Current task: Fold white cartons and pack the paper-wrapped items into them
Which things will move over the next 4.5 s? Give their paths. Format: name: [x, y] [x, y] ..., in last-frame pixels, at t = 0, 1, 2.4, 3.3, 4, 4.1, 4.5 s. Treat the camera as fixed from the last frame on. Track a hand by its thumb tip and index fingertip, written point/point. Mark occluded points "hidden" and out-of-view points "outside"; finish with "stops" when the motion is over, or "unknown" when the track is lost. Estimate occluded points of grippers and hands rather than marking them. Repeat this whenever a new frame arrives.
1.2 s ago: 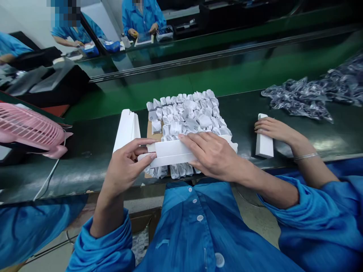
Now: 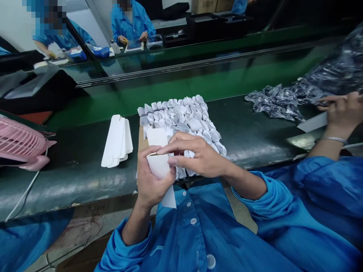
white carton: [161, 168] [163, 171] [154, 212] [150, 182] [169, 199] [167, 200] [172, 196]
paper-wrapped item: hidden hidden hidden [182, 144] [178, 170] [179, 170] [182, 184]
left hand: [171, 164]/[158, 147] [176, 171]/[152, 144] [152, 218]/[151, 203] [154, 191]/[147, 173] [170, 200]/[167, 176] [171, 202]/[169, 180] [170, 208]/[185, 198]
right hand: [168, 155]/[160, 149] [162, 157]/[163, 155] [156, 178]/[153, 170] [187, 144]/[184, 135] [184, 177]/[177, 161] [183, 178]/[177, 163] [192, 181]/[189, 182]

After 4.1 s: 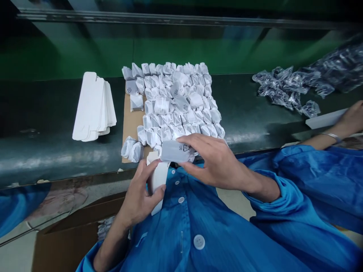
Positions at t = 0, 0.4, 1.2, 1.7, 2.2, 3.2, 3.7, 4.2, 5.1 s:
white carton: [158, 181] [164, 177] [167, 185] [160, 182] [160, 163] hidden hidden hidden hidden
white carton: hidden hidden hidden hidden [75, 109] [90, 109] [74, 101] [164, 161] [169, 186]
paper-wrapped item: [176, 152] [178, 167] [172, 177] [167, 173] [169, 151] hidden hidden hidden hidden
left hand: [162, 183]/[162, 161] [161, 189]/[179, 180] [167, 199]/[186, 187] [165, 189]/[164, 172] [165, 170]/[164, 156] [92, 110]/[83, 114] [72, 103]/[66, 105] [135, 157]/[126, 142] [140, 181]/[141, 174]
right hand: [181, 161]/[175, 143] [191, 165]/[186, 165] [183, 182]/[181, 182] [180, 179]/[164, 173] [180, 169]/[169, 149] unknown

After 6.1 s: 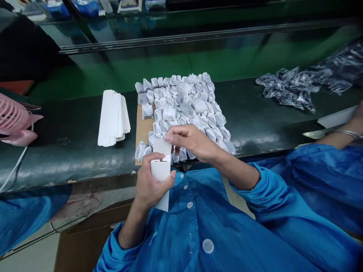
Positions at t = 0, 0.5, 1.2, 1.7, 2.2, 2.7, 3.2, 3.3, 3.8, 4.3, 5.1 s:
white carton: [162, 172] [161, 170] [142, 168] [149, 142] [159, 131] [152, 130] [150, 137] [152, 137] [148, 143] [254, 113] [268, 112]
white carton: hidden hidden hidden hidden [109, 116] [109, 116] [109, 116] [109, 116] [109, 116] [110, 118] [162, 130]
paper-wrapped item: [169, 113] [169, 113] [169, 113] [179, 103] [192, 91] [205, 124] [182, 133] [183, 129] hidden hidden hidden
left hand: [170, 168]/[160, 156] [174, 168]/[143, 146] [157, 167]/[133, 153] [149, 152]/[150, 133] [161, 141]/[158, 125] [169, 134]/[181, 136] [165, 147]/[180, 144] [165, 146]/[180, 141] [182, 145]/[189, 140] [111, 117]/[101, 117] [145, 139]/[135, 124]
right hand: [165, 139]/[165, 144] [161, 160]/[159, 158] [151, 188]/[146, 155] [161, 124]/[153, 124] [194, 102]/[186, 92] [208, 130]/[202, 122] [186, 138]/[177, 130] [186, 136]/[181, 123] [180, 132]/[174, 118] [256, 88]/[253, 87] [169, 128]/[159, 124]

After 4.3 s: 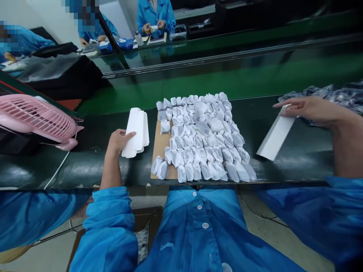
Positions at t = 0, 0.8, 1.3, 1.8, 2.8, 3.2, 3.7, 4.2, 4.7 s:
white carton: [277, 134] [292, 142] hidden hidden hidden hidden hidden hidden hidden
white carton: [133, 132] [179, 150] [184, 170] [187, 171] [176, 187] [182, 194] [184, 195] [180, 194] [176, 196]
left hand: [134, 132]/[126, 131] [164, 158]/[155, 142] [164, 164]/[162, 161] [172, 168]/[170, 165] [185, 184]/[179, 171] [187, 196]/[186, 185] [188, 194]/[188, 182] [188, 193]/[174, 165] [185, 195]/[178, 168]
right hand: [277, 109]/[274, 107] [186, 149]/[176, 144] [193, 181]/[186, 154] [196, 176]/[193, 156] [191, 162]/[185, 162] [190, 168]/[184, 173] [188, 184]/[184, 178] [184, 192]/[178, 185] [182, 191]/[172, 186]

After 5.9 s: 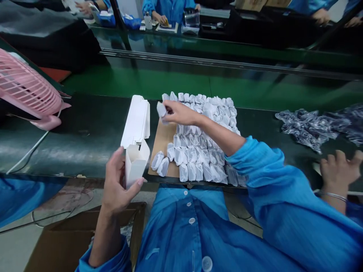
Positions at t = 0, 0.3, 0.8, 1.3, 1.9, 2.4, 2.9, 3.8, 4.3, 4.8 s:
white carton: [135, 166] [165, 174] [181, 189] [178, 189] [190, 194] [194, 214] [196, 214] [197, 242] [194, 205] [285, 135]
paper-wrapped item: [163, 112] [205, 136] [210, 180] [195, 176] [197, 185] [204, 206] [201, 208] [215, 243] [193, 207] hidden
left hand: [143, 177]/[123, 150] [168, 182]/[164, 163] [182, 192]/[192, 189] [179, 185]/[197, 184] [186, 196]/[204, 195] [196, 220]/[214, 212] [201, 222]/[195, 181] [209, 269]/[204, 217] [200, 225]/[196, 189] [157, 117]/[143, 107]
right hand: [165, 121]/[162, 117] [210, 133]/[194, 126] [207, 187]/[203, 171] [191, 179]/[191, 166] [199, 180]/[196, 181] [207, 200]/[205, 201] [202, 204]/[199, 206] [230, 241]/[219, 242] [223, 219]/[211, 193] [264, 150]/[277, 138]

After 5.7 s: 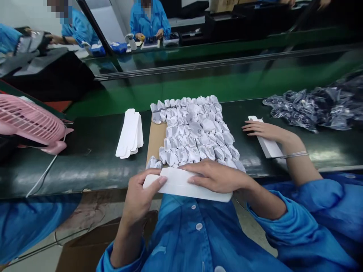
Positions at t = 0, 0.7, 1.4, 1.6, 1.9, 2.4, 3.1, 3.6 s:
white carton: [184, 184] [192, 199] [170, 198] [170, 198] [169, 195] [171, 202] [144, 217] [152, 204]
paper-wrapped item: [152, 162] [152, 162] [152, 162] [152, 162] [152, 162] [152, 162] [150, 168] [148, 146]
left hand: [163, 177]/[159, 169] [163, 195]/[164, 185] [177, 191]/[169, 177] [177, 192]/[168, 180] [179, 189]/[157, 169] [177, 200]/[167, 175] [145, 188]/[139, 178] [148, 176]/[142, 168]
right hand: [187, 180]/[176, 169] [199, 197]/[193, 183] [180, 178]/[175, 175] [176, 163]/[176, 169] [167, 179]/[165, 176] [172, 198]/[164, 193] [155, 160]/[146, 166] [152, 148]/[149, 144]

